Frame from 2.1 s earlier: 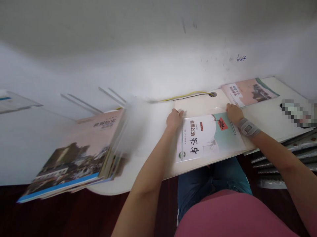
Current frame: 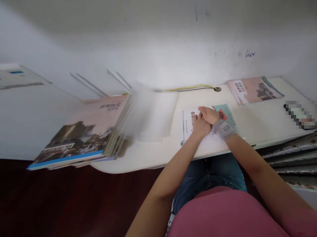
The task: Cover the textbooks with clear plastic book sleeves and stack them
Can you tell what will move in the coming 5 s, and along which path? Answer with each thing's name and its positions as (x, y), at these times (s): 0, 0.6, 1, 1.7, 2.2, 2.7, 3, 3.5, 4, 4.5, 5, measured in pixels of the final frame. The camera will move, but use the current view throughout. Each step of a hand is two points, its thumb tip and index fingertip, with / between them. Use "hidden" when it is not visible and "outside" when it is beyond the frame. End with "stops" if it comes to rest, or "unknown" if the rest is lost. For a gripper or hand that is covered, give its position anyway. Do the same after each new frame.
white and teal calligraphy book: (210, 130) (211, 127) (209, 124) (208, 120) (209, 124) (208, 118) (208, 119) (210, 124) stops
left hand: (210, 121)/(209, 112) (189, 115)/(180, 111) (180, 111)/(175, 105) (182, 109)/(179, 112) (182, 112)/(180, 112) (201, 102)/(200, 103) (203, 102)/(198, 106) (196, 106)/(192, 109) (192, 107)/(186, 109) (186, 105)/(183, 110) (184, 127)/(179, 132)
right hand: (199, 111)/(198, 112) (222, 110)/(221, 105) (222, 109)/(220, 105) (229, 102)/(228, 103) (226, 103)/(229, 105) (234, 94)/(240, 101) (213, 96)/(213, 97) (205, 107)/(208, 106) (227, 101)/(227, 101) (220, 111)/(222, 105) (220, 111)/(221, 105)

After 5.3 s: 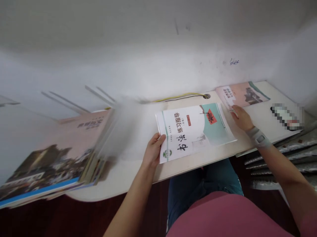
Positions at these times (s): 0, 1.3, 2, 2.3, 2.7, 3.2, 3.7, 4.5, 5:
white and teal calligraphy book: (193, 130) (244, 89) (215, 97) stops
pink world history book with blue stripe: (57, 155) (57, 155) (57, 155) (57, 155) (57, 155) (57, 155) (57, 155) (53, 157) (42, 174)
clear plastic book sleeve: hidden hidden (123, 132) (117, 134) (100, 112) (181, 135) (162, 149) stops
left hand: (168, 136)/(165, 136) (222, 95)/(219, 93) (149, 145)/(151, 148) (153, 137)/(155, 137) (116, 161)/(117, 159) (145, 158)/(146, 156) (113, 154)/(108, 147) (87, 157)/(90, 160) (66, 180)/(75, 179)
right hand: (233, 113)/(230, 107) (246, 129)/(244, 126) (213, 136)/(211, 134) (188, 150)/(187, 138) (216, 126)/(217, 114) (237, 139)/(231, 137) (239, 141)/(234, 133) (220, 138)/(218, 134) (220, 139)/(218, 135)

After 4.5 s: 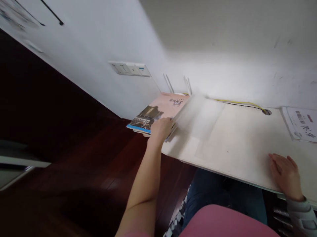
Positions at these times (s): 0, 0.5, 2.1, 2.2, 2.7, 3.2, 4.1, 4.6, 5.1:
pink world history book with blue stripe: (159, 113) (154, 121) hidden (236, 121) (221, 135) (225, 136) (224, 136) (217, 136) (218, 136)
left hand: (172, 122)/(170, 124) (162, 130)/(162, 131) unknown
right hand: (272, 162)/(269, 156) (270, 163)/(268, 157) (267, 160)/(262, 153) (266, 160)/(262, 153) (266, 160)/(262, 153) (239, 165)/(239, 151) (236, 165)/(238, 149) stops

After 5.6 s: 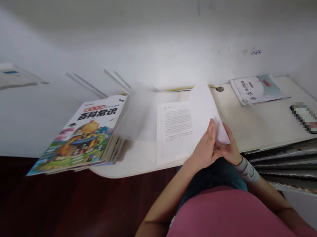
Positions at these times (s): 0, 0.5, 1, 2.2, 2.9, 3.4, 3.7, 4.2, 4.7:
left hand: (226, 152)/(213, 124) (225, 141)/(219, 131) (225, 141)/(223, 130) (222, 122)/(218, 112) (215, 105)/(217, 103) (219, 112)/(217, 107) (219, 144)/(217, 128) (222, 141)/(220, 128) (225, 140)/(224, 128)
right hand: (216, 142)/(221, 124) (233, 140)/(230, 131) (231, 148)/(231, 133) (230, 148)/(230, 134) (230, 147)/(230, 134) (229, 148)/(229, 134) (239, 138)/(238, 127) stops

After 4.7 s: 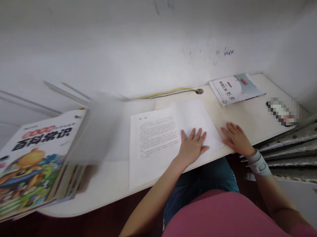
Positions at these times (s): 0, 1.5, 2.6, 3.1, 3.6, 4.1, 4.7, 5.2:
pink world history book with blue stripe: (175, 138) (178, 136) (177, 136) (178, 137) (181, 136) stops
left hand: (209, 146)/(207, 133) (198, 142)/(192, 126) (200, 140)/(196, 129) (202, 138)/(197, 127) (208, 137)/(204, 127) (152, 144)/(138, 136) (142, 150)/(135, 144) (140, 151)/(135, 143)
right hand: (223, 140)/(221, 129) (223, 135)/(222, 125) (222, 135)/(222, 125) (222, 136)/(222, 125) (222, 136)/(223, 125) (210, 141)/(207, 132) (208, 141)/(206, 131) (194, 141)/(197, 127)

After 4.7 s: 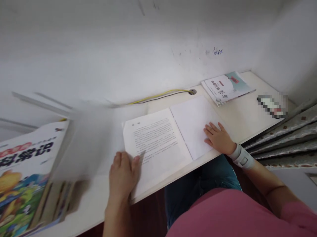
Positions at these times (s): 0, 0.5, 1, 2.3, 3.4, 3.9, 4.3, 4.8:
pink world history book with blue stripe: (177, 137) (179, 137) (179, 136) (175, 141) (199, 129) (203, 127) (202, 127) (197, 129)
clear plastic book sleeve: (176, 138) (176, 138) (177, 137) hidden (198, 129) (202, 127) (201, 127) (197, 128)
left hand: (138, 157)/(130, 152) (136, 158)/(129, 151) (120, 163)/(115, 154) unknown
right hand: (206, 140)/(203, 131) (192, 142)/(194, 127) (195, 139)/(197, 126) (186, 143)/(184, 128) (218, 122)/(214, 112) (221, 122)/(218, 113) (221, 121)/(219, 112) (219, 125)/(214, 114)

